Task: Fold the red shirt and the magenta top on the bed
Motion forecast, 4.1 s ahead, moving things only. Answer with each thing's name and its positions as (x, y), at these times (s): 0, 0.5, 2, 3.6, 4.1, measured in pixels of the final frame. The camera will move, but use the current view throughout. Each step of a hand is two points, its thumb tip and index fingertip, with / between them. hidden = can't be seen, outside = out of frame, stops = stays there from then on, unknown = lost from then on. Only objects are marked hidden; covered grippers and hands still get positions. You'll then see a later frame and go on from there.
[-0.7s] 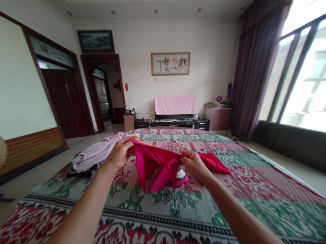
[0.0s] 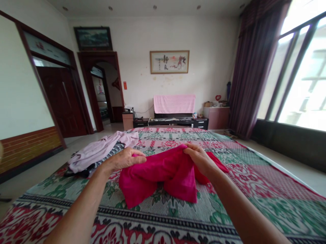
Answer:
magenta top: (160, 171) (160, 167) (149, 133) (124, 126) hidden
left hand: (144, 160)/(145, 160) (143, 145)/(142, 146) (141, 110)/(140, 107) (102, 125)/(100, 123) unknown
right hand: (183, 151)/(182, 151) (178, 152)/(178, 150) (183, 168)/(177, 166) (182, 168)/(178, 170) (182, 168)/(178, 170)

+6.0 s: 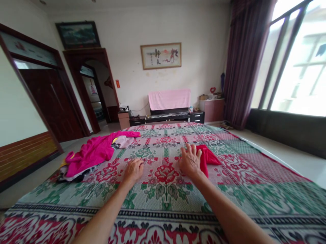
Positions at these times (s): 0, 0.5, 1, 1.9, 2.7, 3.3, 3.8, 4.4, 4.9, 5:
red shirt: (206, 157) (200, 157) (167, 165) (164, 174) (157, 169) (154, 164) (156, 167) (124, 161) (136, 170) (140, 172)
left hand: (142, 164)/(144, 164) (141, 164)/(144, 164) (138, 160)/(140, 158) (141, 162)/(143, 161) (123, 159)/(126, 155) (134, 153)/(138, 153) (144, 155)/(146, 157) (115, 104)/(119, 105) (136, 111)/(135, 113) (133, 104)/(134, 107)
right hand: (183, 158)/(182, 151) (194, 154)/(192, 155) (154, 174)/(152, 179) (164, 183)/(163, 181) (147, 198)/(148, 184) (165, 152)/(161, 156) (167, 148)/(165, 142) (191, 153)/(189, 150) stops

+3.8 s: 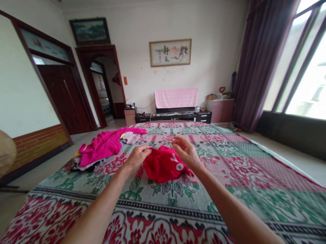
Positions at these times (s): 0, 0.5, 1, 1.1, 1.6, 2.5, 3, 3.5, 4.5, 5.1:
red shirt: (164, 164) (133, 156) (143, 166) (147, 167) (120, 119) (110, 142) stops
left hand: (152, 151)/(154, 154) (128, 100)/(131, 101) (146, 108)/(145, 110) (143, 101)/(144, 104) (87, 114)/(85, 114) (87, 162)/(76, 160) (114, 170)/(108, 165) (129, 168)/(129, 165) stops
right hand: (175, 146)/(174, 140) (198, 153)/(196, 150) (197, 153)/(195, 150) (197, 153)/(195, 150) (195, 154)/(192, 152) (193, 155)/(191, 153) (193, 155)/(191, 153) (193, 155)/(191, 154) (193, 157)/(191, 155) (190, 165)/(187, 163)

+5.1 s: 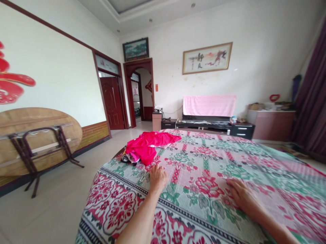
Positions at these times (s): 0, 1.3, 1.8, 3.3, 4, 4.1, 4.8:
left hand: (163, 171)/(163, 168) (163, 172)/(163, 168) (163, 171)/(163, 168) (163, 170)/(164, 168) (163, 171)/(164, 168) (163, 171)/(164, 168) (134, 149)/(129, 143)

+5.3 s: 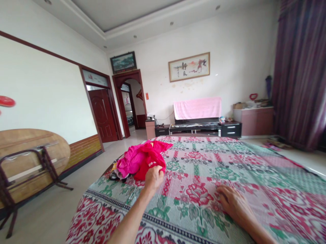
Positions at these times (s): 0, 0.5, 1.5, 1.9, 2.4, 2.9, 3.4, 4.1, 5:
red shirt: (152, 159) (177, 180) (178, 184) (200, 186) (216, 197) (214, 196) (219, 194) (214, 194) (211, 200)
left hand: (160, 170)/(162, 170) (179, 186)/(180, 185) (156, 178)/(158, 172) (176, 195)/(182, 194) (170, 184)/(173, 181) (167, 182)/(171, 181) (167, 182)/(171, 181) (167, 182)/(171, 181) (163, 182)/(167, 175)
right hand: (221, 194)/(216, 191) (221, 195)/(216, 191) (205, 198)/(198, 193) (242, 180)/(241, 174) (239, 183)/(235, 176) (213, 175)/(211, 176) (239, 161)/(245, 151) (186, 162)/(191, 157) (189, 183)/(183, 182)

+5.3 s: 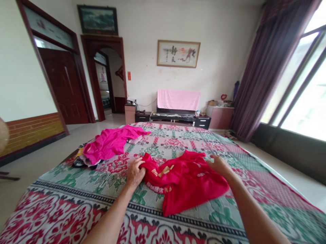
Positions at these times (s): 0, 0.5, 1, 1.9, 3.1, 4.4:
red shirt: (184, 180) (186, 177) (182, 179) (175, 179) (173, 163) (178, 159)
left hand: (143, 166)/(146, 163) (137, 159)/(139, 157) (136, 157)/(138, 157) (134, 157)/(135, 156) (149, 164)/(149, 160) (129, 162)/(129, 156)
right hand: (208, 163)/(210, 163) (218, 160)/(214, 163) (225, 159)/(223, 159) (212, 161)/(212, 164) (201, 158)/(201, 161) (247, 178)/(240, 177)

